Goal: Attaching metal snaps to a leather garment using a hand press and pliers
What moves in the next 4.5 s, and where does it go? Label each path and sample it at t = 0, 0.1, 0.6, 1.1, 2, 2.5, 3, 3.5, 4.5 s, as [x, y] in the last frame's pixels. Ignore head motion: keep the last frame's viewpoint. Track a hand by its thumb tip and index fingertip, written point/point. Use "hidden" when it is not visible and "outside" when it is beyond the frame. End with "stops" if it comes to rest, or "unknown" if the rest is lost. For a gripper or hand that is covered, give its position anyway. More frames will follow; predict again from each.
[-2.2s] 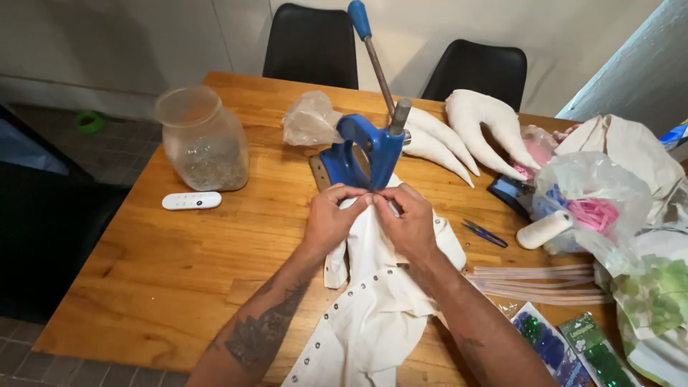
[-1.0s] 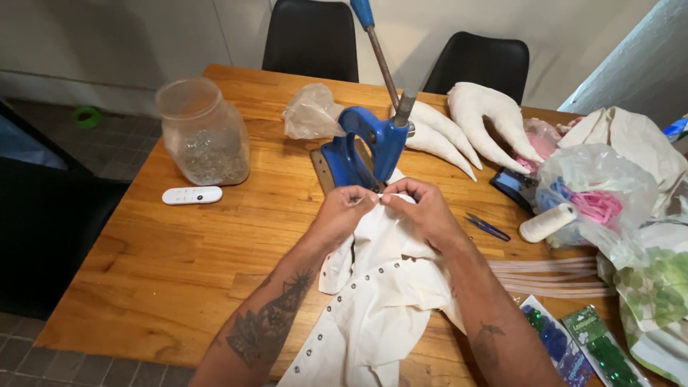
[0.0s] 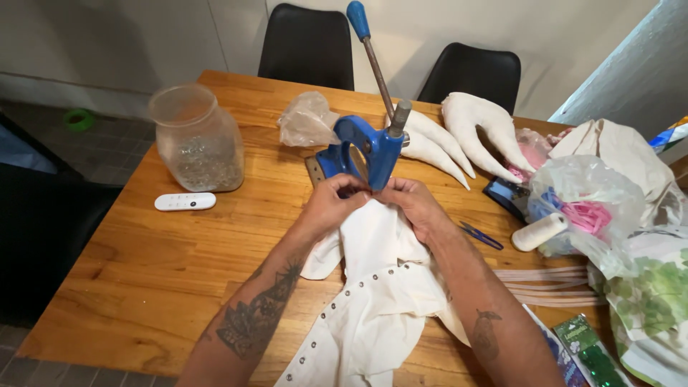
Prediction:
white garment with metal snaps and stuffed horns: [378, 290] [380, 288] [386, 283] [385, 282] [388, 288] [399, 281] [395, 280] [393, 282] [389, 286]
hand press lever with blue grip: [372, 54] [372, 54] [372, 54] [415, 22] [476, 113] [475, 130] [481, 158] [475, 188] [402, 35]
left hand: [368, 197]/[369, 186] [369, 199]/[369, 190] [371, 202]/[369, 192] [371, 203]/[369, 194] [375, 207]/[372, 198] [380, 210]/[372, 198] [379, 213]/[369, 195] [373, 215]/[366, 196] [372, 210]/[366, 192]
right hand: [373, 194]/[380, 193] [372, 196]/[378, 194] [400, 87]/[382, 90] [418, 26]/[393, 27] [527, 117]/[505, 64] [559, 92]/[510, 116] [560, 144]/[515, 163] [557, 210]/[513, 212] [458, 59]/[420, 56]

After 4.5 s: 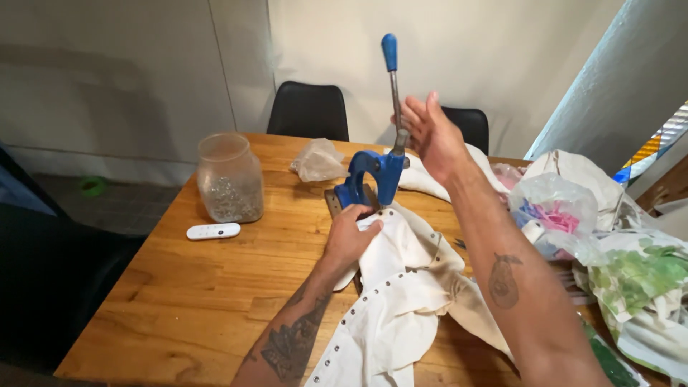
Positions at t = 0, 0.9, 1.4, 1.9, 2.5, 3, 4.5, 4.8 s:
white garment with metal snaps and stuffed horns: [400, 290] [401, 325] [418, 318] [419, 320] [417, 319] [408, 318] [558, 315] [499, 316]
hand press lever with blue grip: [393, 84] [399, 118] stops
left hand: [380, 223]/[373, 209] [395, 308]/[398, 294] [389, 340]/[385, 337] [385, 339]/[380, 338] [378, 330]/[372, 327] [375, 330]/[371, 329] outside outside/[469, 380]
right hand: [434, 93]/[408, 98] [416, 318]/[413, 309] [470, 261]/[464, 259] [471, 247]/[460, 243] [463, 244]/[466, 237] [472, 256]/[468, 256] [618, 313]/[620, 304] [542, 309]/[551, 293]

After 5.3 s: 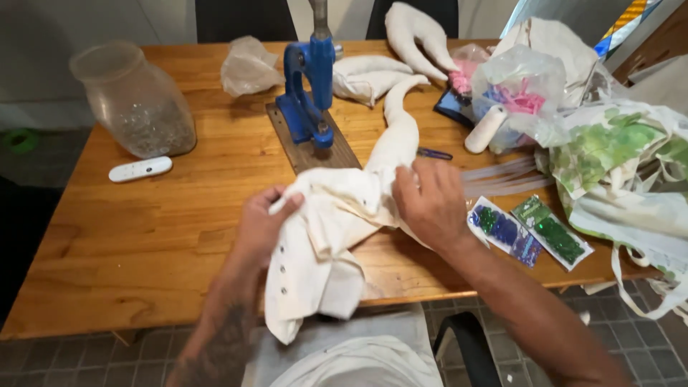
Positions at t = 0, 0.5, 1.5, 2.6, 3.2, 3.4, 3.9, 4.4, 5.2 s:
white garment with metal snaps and stuffed horns: [355, 213] [360, 209] [329, 218] [346, 216] stops
left hand: [299, 197]/[293, 199] [319, 186]/[314, 188] [296, 190]/[291, 185] [321, 193]/[320, 189] [321, 182]/[319, 181] [318, 185]/[316, 183] [317, 184]/[314, 183] [313, 186]/[313, 181] [316, 191]/[316, 189]
right hand: [396, 175]/[402, 170] [380, 239]/[398, 217] [347, 210]/[346, 206] [324, 186]/[321, 176] [324, 185]/[324, 181] [324, 181]/[323, 181] [325, 189]/[323, 184] [321, 185]/[322, 182] [322, 189]/[327, 190]

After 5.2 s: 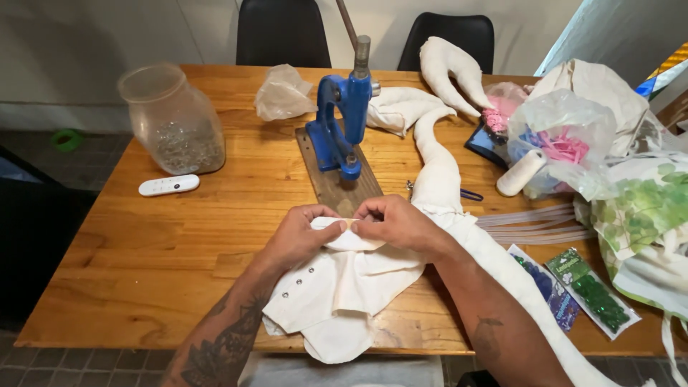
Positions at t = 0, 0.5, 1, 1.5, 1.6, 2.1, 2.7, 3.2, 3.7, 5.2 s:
white garment with metal snaps and stuffed horns: [371, 263] [370, 265] [366, 263] [371, 259] [373, 257] [371, 256] [376, 257] [383, 253] [372, 256] [363, 261]
blue thread snips: [470, 195] [470, 195] [470, 195] [470, 195] [470, 195] [470, 195] [470, 195] [464, 180] [458, 165] [374, 243]
left hand: [343, 228]/[343, 226] [345, 230]/[344, 224] [341, 225]/[341, 224] [339, 225]/[337, 224] [338, 225]/[337, 224] [335, 226]/[333, 222] [335, 225]/[334, 221] [330, 222]/[330, 217] [334, 223]/[333, 218] [328, 199]/[327, 195]
right hand: [350, 229]/[355, 230] [349, 229]/[355, 229] [359, 218]/[350, 217] [436, 171]/[437, 164] [442, 170]/[443, 165] [468, 222]/[466, 212] [452, 243]/[450, 235] [462, 192]/[462, 185] [442, 176]/[442, 172] [370, 254]/[366, 243]

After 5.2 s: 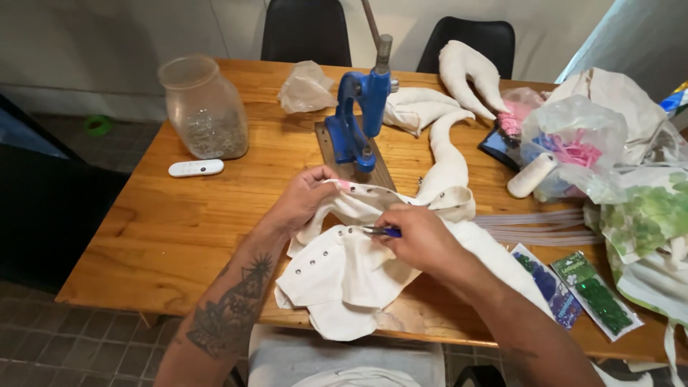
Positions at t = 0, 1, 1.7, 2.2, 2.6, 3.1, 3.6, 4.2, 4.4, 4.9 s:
white garment with metal snaps and stuffed horns: [371, 247] [380, 266] [372, 261] [373, 258] [373, 262] [370, 264] [364, 286] [365, 297] [363, 290] [351, 291]
blue thread snips: [383, 231] [388, 222] [399, 231] [411, 248] [384, 231] [413, 235] [387, 260] [360, 274] [370, 267] [368, 272]
left hand: [342, 187]/[341, 183] [362, 218]/[369, 200] [268, 220]/[269, 220] [284, 220]/[279, 202] [356, 264]/[347, 249] [327, 277]/[315, 264] [350, 284]/[347, 271] [345, 297]/[342, 273] [330, 308]/[327, 282] [307, 290]/[309, 282]
right hand: [378, 241]/[375, 230] [371, 231]/[366, 217] [385, 240]/[383, 218] [402, 261]/[395, 242] [377, 249]/[382, 235] [396, 246]/[391, 243] [364, 285]/[359, 255] [357, 278]/[352, 268] [364, 276]/[363, 266] [349, 279]/[350, 272]

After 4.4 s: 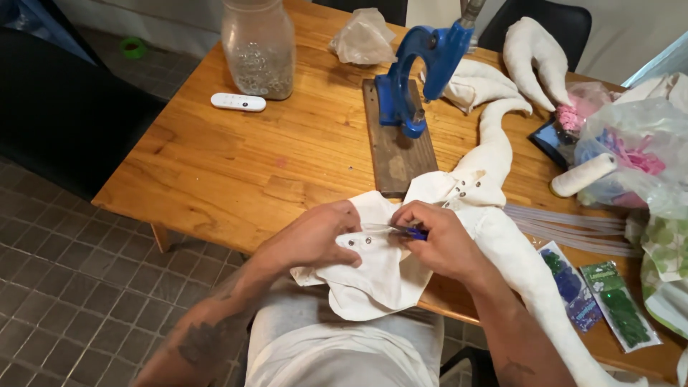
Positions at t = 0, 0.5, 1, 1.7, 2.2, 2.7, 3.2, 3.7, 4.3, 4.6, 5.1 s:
white garment with metal snaps and stuffed horns: [392, 253] [384, 250] [384, 246] [383, 240] [390, 239] [388, 241] [390, 240] [382, 238] [382, 238] [383, 239] [395, 247]
blue thread snips: [409, 231] [411, 234] [412, 228] [415, 241] [422, 246] [423, 235] [421, 231] [424, 231] [419, 234] [422, 236] [412, 237]
left hand: [358, 263]/[358, 238] [342, 240]/[345, 233] [334, 242]/[334, 236] [333, 229]/[324, 203] [336, 238]/[316, 224] [334, 231]/[328, 214] [327, 225]/[325, 208] [323, 225]/[318, 209] [317, 225]/[311, 208] [317, 217]/[305, 210] [379, 237]/[389, 214]
right hand: [397, 239]/[399, 229] [386, 239]/[388, 231] [388, 228]/[399, 224] [400, 240]/[401, 232] [404, 248]/[409, 237] [396, 239]/[397, 221] [398, 229]/[394, 227] [397, 227]/[396, 221] [395, 232]/[396, 227] stops

